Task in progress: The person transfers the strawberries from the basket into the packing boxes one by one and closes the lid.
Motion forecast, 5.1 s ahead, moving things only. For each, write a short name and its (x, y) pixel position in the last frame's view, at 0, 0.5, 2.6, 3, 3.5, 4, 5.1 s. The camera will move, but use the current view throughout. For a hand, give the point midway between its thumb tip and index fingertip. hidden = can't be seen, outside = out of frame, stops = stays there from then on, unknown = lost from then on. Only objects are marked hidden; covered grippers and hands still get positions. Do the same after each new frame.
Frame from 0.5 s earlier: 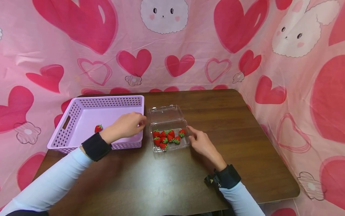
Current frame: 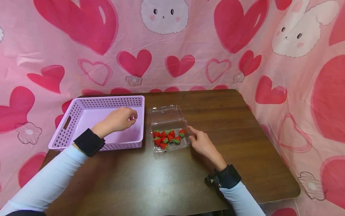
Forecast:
red strawberry: hidden hidden hidden hidden hidden (100, 129) (111, 127)
left hand: (134, 121) (124, 120) unknown

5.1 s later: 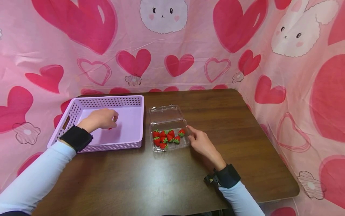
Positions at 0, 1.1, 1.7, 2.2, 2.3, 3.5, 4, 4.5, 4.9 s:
red strawberry: (111, 127) (132, 121) (139, 126) (148, 130) (151, 132) (166, 140) (169, 143) (173, 145) (178, 145)
left hand: (113, 125) (132, 123) (141, 127) (150, 133) (153, 135) (169, 144) (173, 145) (174, 144) (169, 140)

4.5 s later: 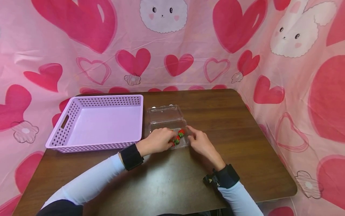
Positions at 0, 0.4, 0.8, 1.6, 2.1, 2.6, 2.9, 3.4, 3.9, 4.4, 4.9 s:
red strawberry: (172, 144) (179, 143) stops
clear plastic clamshell box: (170, 135) (170, 135) (172, 135) (176, 135) stops
left hand: (174, 144) (168, 140) (160, 129) (157, 128) (159, 128) (159, 127) (160, 128) (160, 127) (158, 124) (156, 123) (156, 122)
right hand: (188, 132) (188, 132) (189, 132) (195, 133) (196, 135) (195, 124) (193, 121) stops

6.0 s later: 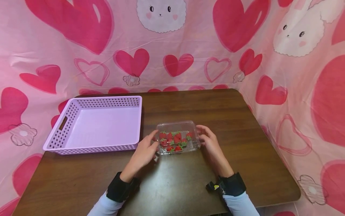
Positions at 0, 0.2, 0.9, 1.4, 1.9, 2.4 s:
left hand: (157, 137) (158, 140) (158, 144) stops
right hand: (200, 131) (201, 136) (197, 142) stops

